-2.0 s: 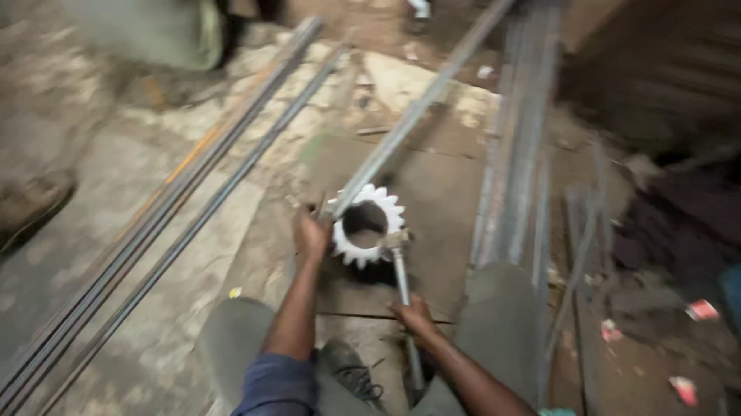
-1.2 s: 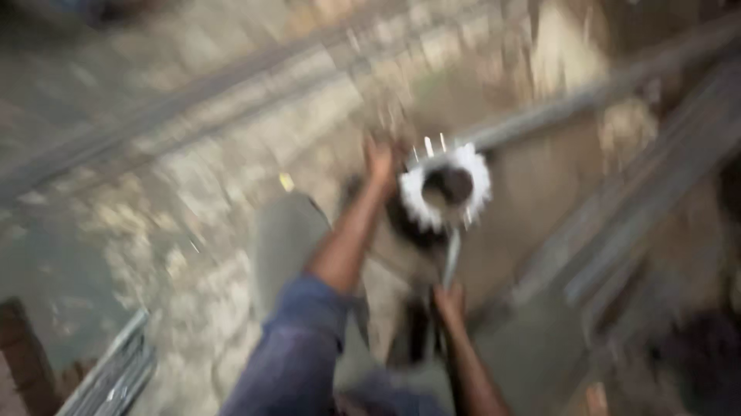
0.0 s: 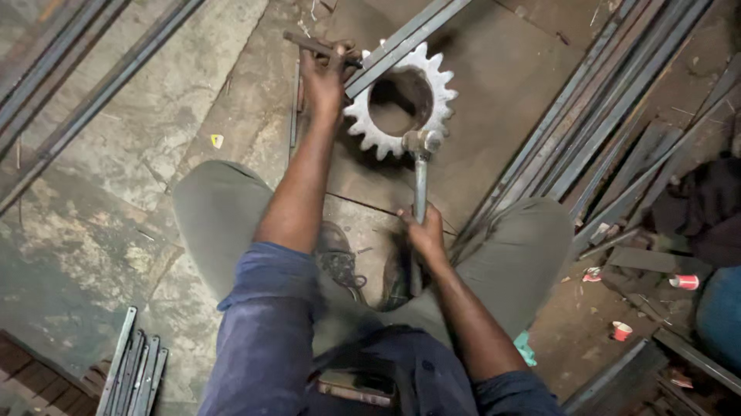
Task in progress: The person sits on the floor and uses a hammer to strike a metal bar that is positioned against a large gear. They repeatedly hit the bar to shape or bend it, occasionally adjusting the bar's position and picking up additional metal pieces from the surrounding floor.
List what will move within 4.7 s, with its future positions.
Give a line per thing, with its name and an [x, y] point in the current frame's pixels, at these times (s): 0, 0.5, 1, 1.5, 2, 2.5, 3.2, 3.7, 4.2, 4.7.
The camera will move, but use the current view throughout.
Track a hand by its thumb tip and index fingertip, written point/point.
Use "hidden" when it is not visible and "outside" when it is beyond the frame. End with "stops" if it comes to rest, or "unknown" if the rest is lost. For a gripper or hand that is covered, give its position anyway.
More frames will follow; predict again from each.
metal-handled hammer: [420, 194] [417, 197] [412, 196] [419, 186] [435, 178] [444, 177] [513, 177] [499, 89] [402, 222] [381, 238]
dark steel punch: [321, 49] [325, 53] [342, 52] [352, 46] [361, 53] [371, 56] [387, 51] [397, 61] [325, 41] hidden
pair of long steel bars: [408, 40] [433, 32] [457, 24] outside outside outside outside outside outside [510, 6]
left hand: [341, 47]/[330, 43] [345, 51]/[331, 42] [357, 53]/[348, 52] [372, 49]/[361, 43] [376, 57]/[364, 53] [378, 59]/[371, 45] [381, 63]/[385, 45] [394, 64]/[395, 57] [338, 41]/[337, 35] [383, 88]/[373, 58]
right hand: [400, 211]/[413, 217] [399, 214]/[411, 219] [398, 212]/[409, 217] [409, 194]/[422, 198] [427, 196]/[426, 201] [446, 201]/[430, 204] [498, 219]/[471, 211] [448, 138]/[446, 131] [390, 237]/[396, 243] [377, 197]/[394, 183]

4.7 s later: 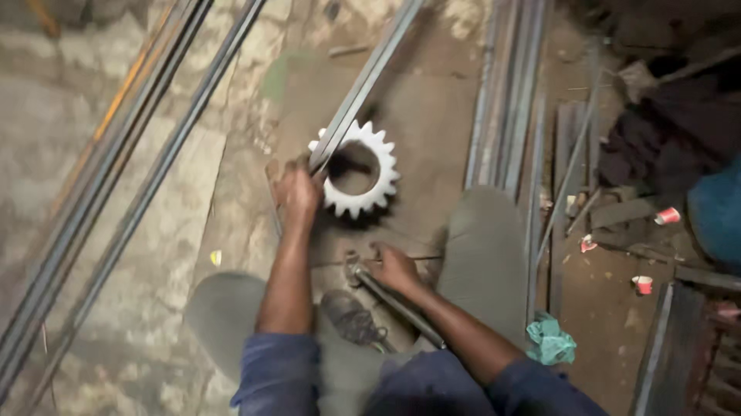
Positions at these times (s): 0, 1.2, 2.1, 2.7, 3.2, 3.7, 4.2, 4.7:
metal-handled hammer: [388, 298] [337, 272] stops
dark steel punch: hidden hidden [286, 192] [278, 181] [206, 138] hidden hidden hidden
pair of long steel bars: [366, 83] [507, 133] [512, 146] hidden hidden hidden hidden hidden
pair of long steel bars: [156, 179] [156, 179] [156, 179] [156, 179] [156, 179] [111, 78] [150, 67] [151, 73]
left hand: [326, 174]/[309, 156] [313, 190]/[307, 199] [298, 197]/[298, 203] [293, 182]/[276, 172] [210, 135]/[206, 144] [165, 115]/[154, 116] [165, 132]/[155, 123] [176, 136]/[162, 128]
right hand: [364, 261]/[374, 243] [477, 233]/[478, 233] [475, 250]/[503, 225] [502, 170]/[524, 149] [295, 161]/[303, 125] [289, 170]/[293, 126] stops

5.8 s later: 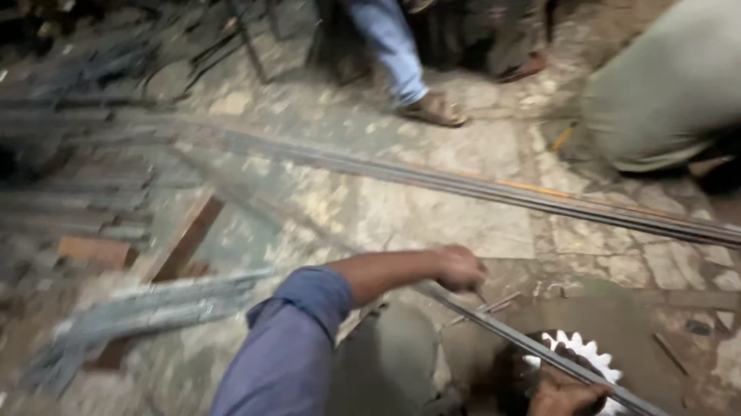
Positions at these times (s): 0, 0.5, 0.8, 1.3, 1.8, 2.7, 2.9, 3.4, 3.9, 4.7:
dark steel punch: hidden [454, 129] [447, 175] [435, 257] [423, 344] [403, 374] [399, 374] hidden hidden hidden
pair of long steel bars: [428, 289] [460, 143] [404, 167] [328, 296] [399, 364] [412, 389] [410, 389] [322, 379] [287, 387] [244, 386]
left hand: [466, 292]/[468, 287] [436, 134]/[443, 134] [342, 150]/[349, 145] [171, 341]/[162, 340] [431, 354]/[415, 347] [413, 388]/[397, 380] [410, 386]/[396, 377] [397, 400]/[394, 385] [380, 399]/[382, 392] [338, 408]/[333, 383]
right hand: [619, 375]/[591, 377] [621, 310]/[596, 270] [557, 232]/[532, 212] [360, 279]/[330, 290] [504, 403]/[494, 397] outside/[504, 414] [510, 409]/[501, 407] [544, 374]/[558, 375] [528, 389]/[526, 375] [445, 395]/[482, 367]

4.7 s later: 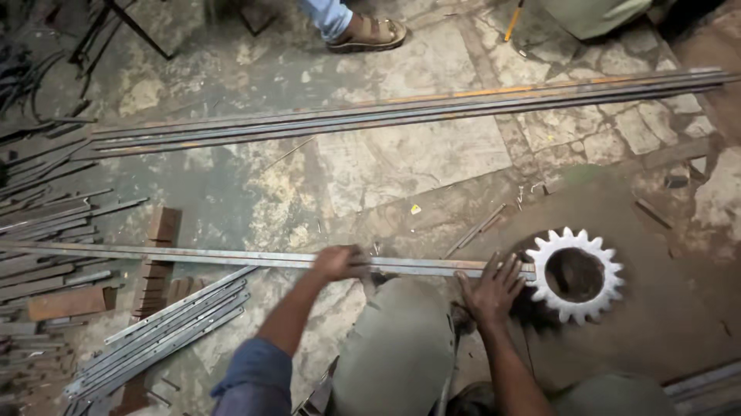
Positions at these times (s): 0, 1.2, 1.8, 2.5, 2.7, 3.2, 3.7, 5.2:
metal-handled hammer: hidden [469, 391] [567, 374] [559, 368] [561, 365] [560, 364] [572, 370] [572, 388]
dark steel punch: hidden hidden hidden [554, 243] [542, 261] [550, 257] [563, 260] [500, 267]
pair of long steel bars: [278, 260] [399, 275] [410, 276] [516, 289] [516, 289] [516, 289] [516, 289] [451, 271]
left hand: [362, 277]/[357, 257] [477, 298]/[479, 279] [478, 294]/[480, 276] [555, 237]/[549, 225] [550, 257]/[538, 246] [560, 261]/[546, 241] [573, 269]/[565, 252] [504, 286]/[489, 270]
right hand: [460, 275]/[500, 255] [458, 372]/[454, 375] [534, 378]/[556, 375] [529, 369]/[549, 375] [533, 369]/[540, 379] [533, 366]/[544, 371] [547, 370]/[549, 381] [558, 377]/[551, 393]

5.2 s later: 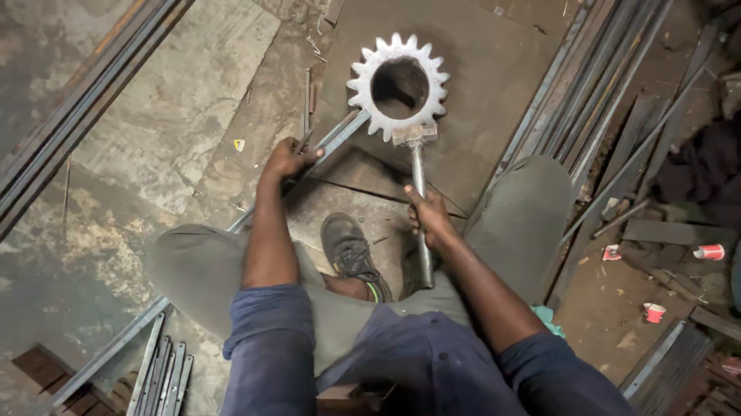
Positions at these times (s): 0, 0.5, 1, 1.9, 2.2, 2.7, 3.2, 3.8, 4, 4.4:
metal-handled hammer: [418, 187] [417, 190] [417, 189] [418, 189] [417, 191] [416, 192] [418, 192] [413, 157] [418, 164] [420, 169]
dark steel punch: [302, 143] [294, 139] [304, 145] hidden hidden hidden hidden hidden hidden [284, 112]
left hand: [319, 157]/[301, 154] [312, 149]/[298, 156] [323, 153]/[307, 156] [326, 163]/[307, 145] [324, 161]/[308, 143] [328, 165]/[306, 143] [323, 162]/[308, 141] [319, 162]/[310, 143] [322, 164]/[310, 143] [291, 103]/[289, 95]
right hand: [406, 187]/[413, 202] [406, 189]/[413, 203] [406, 190]/[413, 204] [406, 190]/[412, 204] [405, 192]/[412, 205] [406, 191]/[411, 204] [407, 192]/[412, 204] [400, 161]/[406, 172] [407, 167]/[412, 180] [410, 168]/[414, 182]

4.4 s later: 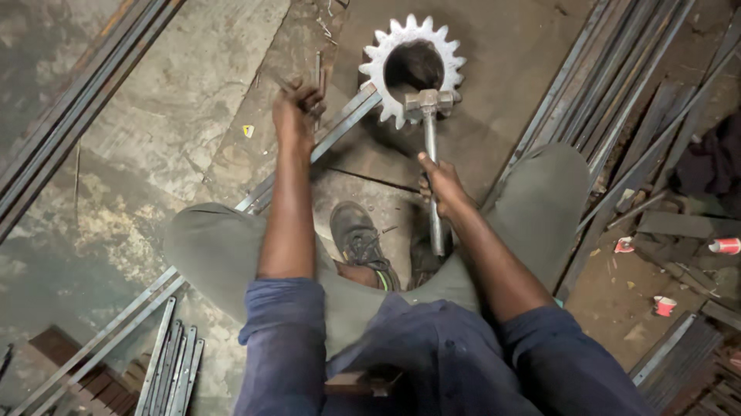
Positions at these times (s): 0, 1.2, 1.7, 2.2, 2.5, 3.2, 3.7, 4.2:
metal-handled hammer: [432, 156] [427, 153] [428, 155] [449, 135] [654, 169] [443, 172] stops
dark steel punch: [294, 95] [345, 82] [340, 86] [357, 87] [380, 91] [314, 93] hidden hidden
pair of long steel bars: [247, 206] [247, 206] [247, 206] [247, 206] [247, 206] [247, 206] [238, 221] [245, 213]
left hand: [302, 86]/[300, 78] [358, 80]/[345, 74] [355, 81]/[343, 79] [375, 90]/[368, 85] [384, 94]/[379, 82] [330, 110]/[314, 96] [306, 175]/[299, 147] [332, 148]/[321, 128]
right hand: [422, 154]/[425, 169] [418, 153]/[424, 168] [419, 155]/[422, 169] [447, 161]/[441, 176] [571, 187]/[553, 154] [442, 157]/[435, 179] [443, 157]/[431, 180] [439, 162]/[430, 183]

